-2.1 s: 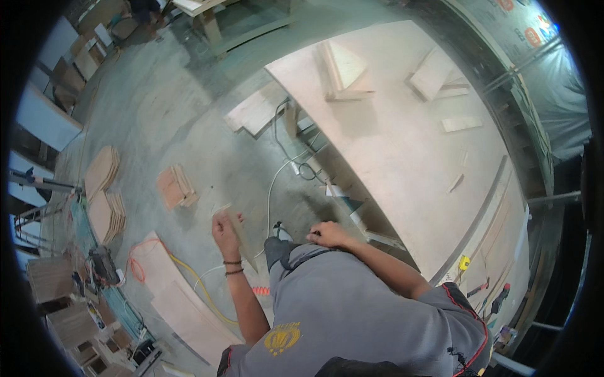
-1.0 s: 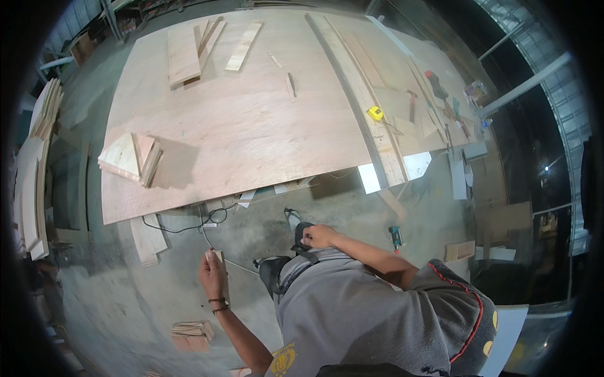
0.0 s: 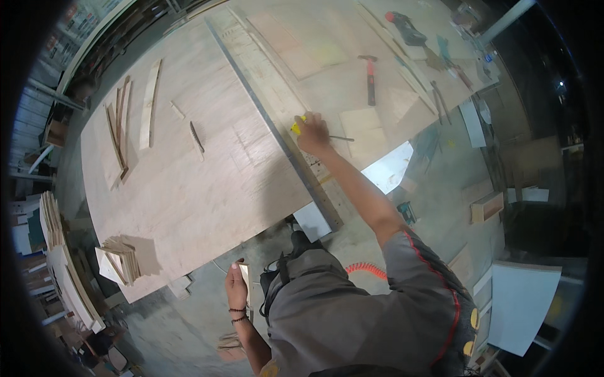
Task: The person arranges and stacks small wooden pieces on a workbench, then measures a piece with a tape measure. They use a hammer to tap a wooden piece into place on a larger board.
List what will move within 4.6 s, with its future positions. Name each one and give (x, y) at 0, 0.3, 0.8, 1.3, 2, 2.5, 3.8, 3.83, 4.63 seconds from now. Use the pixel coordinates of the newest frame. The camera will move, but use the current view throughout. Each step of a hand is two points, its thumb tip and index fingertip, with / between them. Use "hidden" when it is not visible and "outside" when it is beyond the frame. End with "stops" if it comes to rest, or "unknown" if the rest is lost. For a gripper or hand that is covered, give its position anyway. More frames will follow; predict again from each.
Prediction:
yellow tape measure: (299, 126) (300, 129) (377, 128) (382, 123) (388, 118) stops
thin plywood wedge: (244, 277) (248, 276) (251, 271) (257, 254) (235, 263) (197, 279) (185, 250) stops
rectangular plywood board: hidden hidden hidden hidden hidden hidden (128, 248) (128, 249) (119, 220)
long T-shaped wooden guide: (283, 123) (283, 123) (283, 123) (283, 123) (283, 123) (265, 122) (116, 234) stops
left hand: (234, 264)/(243, 262) (239, 261)/(247, 260) (243, 256)/(247, 253) (241, 249)/(240, 242) (218, 270)/(212, 261) (179, 288)/(171, 282) (127, 274)/(120, 285) (126, 272)/(119, 283) (128, 268)/(119, 274)
right hand: (302, 134)/(298, 118) (302, 134)/(302, 120) (365, 131)/(376, 124) (373, 125)/(383, 115) (350, 121)/(364, 99) (273, 124)/(275, 111) (125, 254)/(127, 246) (125, 255)/(127, 246) (119, 227)/(127, 218)

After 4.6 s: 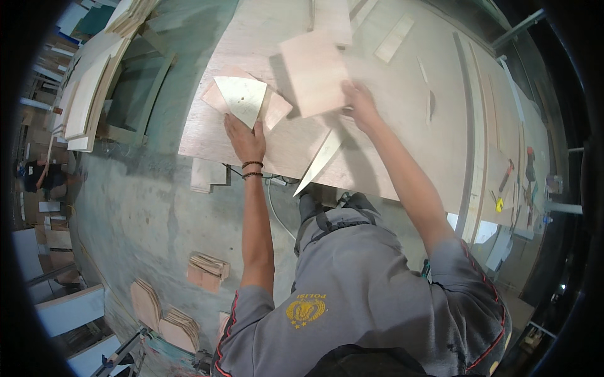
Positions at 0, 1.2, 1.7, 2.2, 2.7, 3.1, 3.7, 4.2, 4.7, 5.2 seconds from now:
yellow tape measure: (500, 205) (500, 205) (500, 205) (500, 205) (500, 205) (500, 205) (507, 197) (463, 186) (448, 201) (419, 171)
rectangular plywood board: (314, 74) (346, 138) (345, 144) (344, 145) (341, 158) (346, 151) stops
left hand: (259, 120)/(229, 114) (328, 132)/(325, 137) (350, 142)/(334, 131) (352, 141)/(330, 131) (318, 142)/(311, 129) (300, 143)/(285, 130) (444, 183)/(436, 174) (450, 185)/(444, 193) (428, 199)/(423, 200) (358, 153)/(335, 141)
right hand: (343, 83)/(344, 86) (343, 180)/(354, 162) (345, 185)/(355, 167) (345, 185)/(354, 166) (427, 173)/(433, 170) (490, 207)/(493, 210) (505, 193)/(501, 197) (449, 196)/(452, 179) (442, 208)/(436, 193) (414, 168)/(406, 160)

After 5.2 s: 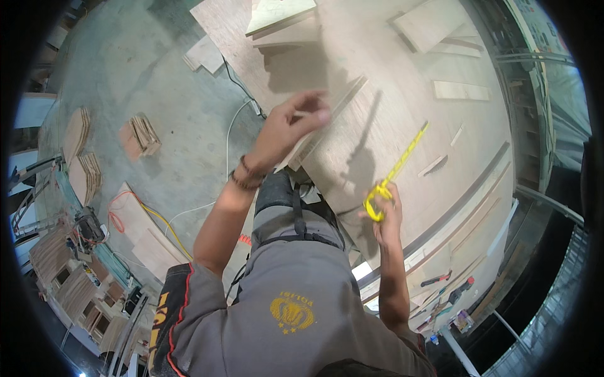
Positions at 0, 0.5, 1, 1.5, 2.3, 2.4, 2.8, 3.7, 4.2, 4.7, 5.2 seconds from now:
yellow tape measure: (376, 205) (345, 142) (340, 141) (338, 141) (383, 159) (382, 159) (380, 153) (382, 145) stops
rectangular plywood board: (328, 121) (331, 131) (328, 129) (328, 129) (318, 127) (317, 128) (316, 123) (303, 128) (300, 136) stops
left hand: (333, 130)/(324, 101) (341, 129)/(317, 98) (341, 127)/(332, 98) (339, 128)/(322, 97) (330, 123)/(315, 94) (329, 123)/(315, 94) (326, 119)/(318, 93) (299, 95)/(310, 106) (309, 123)/(313, 102) (307, 104)/(316, 99) (314, 109)/(319, 97)
right hand: (374, 198)/(374, 184) (352, 129)/(348, 121) (343, 128)/(343, 117) (341, 130)/(340, 120) (372, 156)/(381, 149) (372, 157)/(381, 147) (372, 154)/(380, 139) (376, 143)/(382, 132) stops

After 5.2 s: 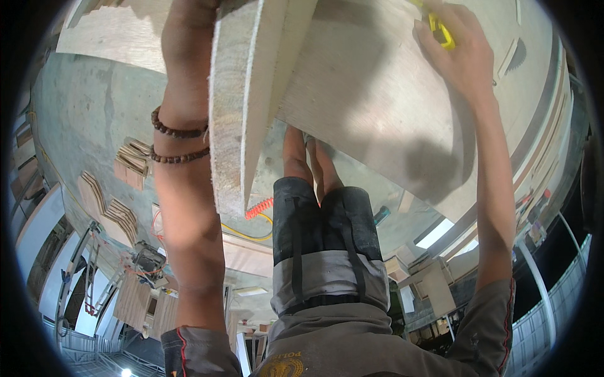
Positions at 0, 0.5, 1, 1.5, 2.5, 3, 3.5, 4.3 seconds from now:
yellow tape measure: (441, 32) (439, 32) (452, 64) (434, 70) (378, 90) hidden hidden hidden
rectangular plywood board: (243, 90) (255, 82) (290, 20) (306, 14) outside outside outside outside
left hand: outside outside outside (192, 78)/(238, 59) outside outside outside outside
right hand: (423, 28)/(431, 7) (422, 25)/(421, 3) (433, 41)/(430, 38) (365, 88)/(348, 78) (377, 37)/(345, 30) (360, 35)/(341, 19) (367, 65)/(346, 46) (373, 57)/(368, 36)

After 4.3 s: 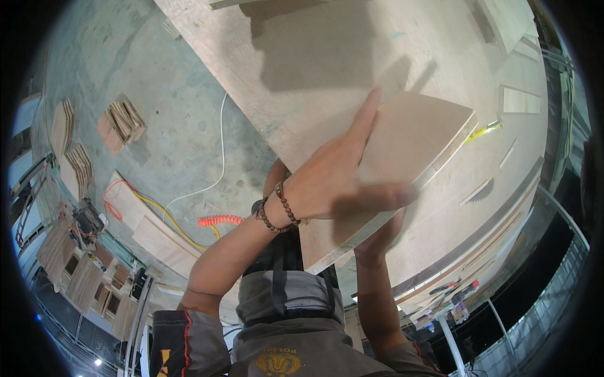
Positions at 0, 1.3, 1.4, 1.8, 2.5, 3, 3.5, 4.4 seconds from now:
yellow tape measure: hidden hidden hidden hidden (384, 203) (426, 197) (431, 189) (434, 183)
rectangular plywood board: (396, 170) (397, 174) (397, 174) (396, 173) (386, 173) (358, 160) (317, 165) (343, 190)
left hand: (410, 205)/(365, 94) (409, 203)/(369, 95) (408, 203)/(370, 95) (409, 203)/(373, 98) (399, 190)/(372, 94) (374, 147)/(359, 101) (299, 112)/(304, 111) (328, 116)/(328, 135)
right hand: (389, 194)/(391, 168) (380, 189)/(377, 163) (379, 189)/(377, 162) (374, 187)/(377, 157) (399, 184)/(391, 167) (419, 188)/(431, 176) (421, 179)/(432, 167) (422, 174)/(435, 163)

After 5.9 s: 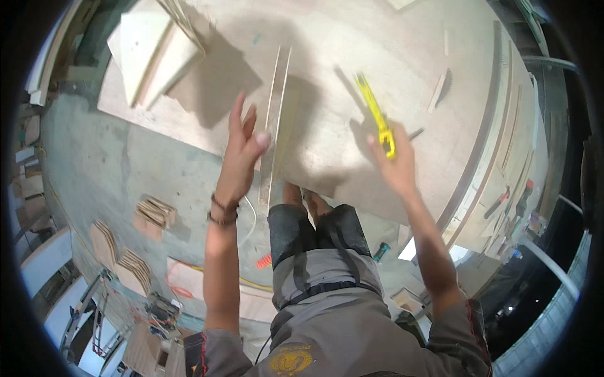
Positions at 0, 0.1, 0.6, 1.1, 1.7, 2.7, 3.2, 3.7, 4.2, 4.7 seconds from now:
yellow tape measure: (387, 143) (385, 169) (379, 222) (369, 254) (370, 253) (328, 290) (319, 277) (322, 276) (320, 276) (319, 281)
red-handled hammer: (497, 203) (497, 203) (497, 203) (497, 203) (497, 203) (499, 198) (458, 224) (447, 228) (440, 229) (502, 135)
long T-shaped wooden guide: (493, 141) (493, 141) (493, 141) (493, 141) (484, 190) (458, 154) (438, 159) (442, 159) (441, 159) (454, 126)
left hand: (268, 137)/(240, 97) (265, 177)/(213, 125) (377, 208)/(378, 197) (390, 242)/(384, 242) (396, 240)/(383, 242) (340, 262)/(331, 267) (331, 245)/(322, 258) (335, 244)/(324, 257) (332, 243)/(321, 258) (326, 247)/(316, 265)
right hand: (370, 137)/(382, 123) (372, 166)/(378, 154) (377, 218)/(387, 195) (433, 256)/(431, 257) (447, 266)/(443, 259) (485, 200)/(493, 200) (455, 229)/(452, 224) (442, 236)/(441, 232) (437, 236)/(438, 233) (488, 148)/(484, 143)

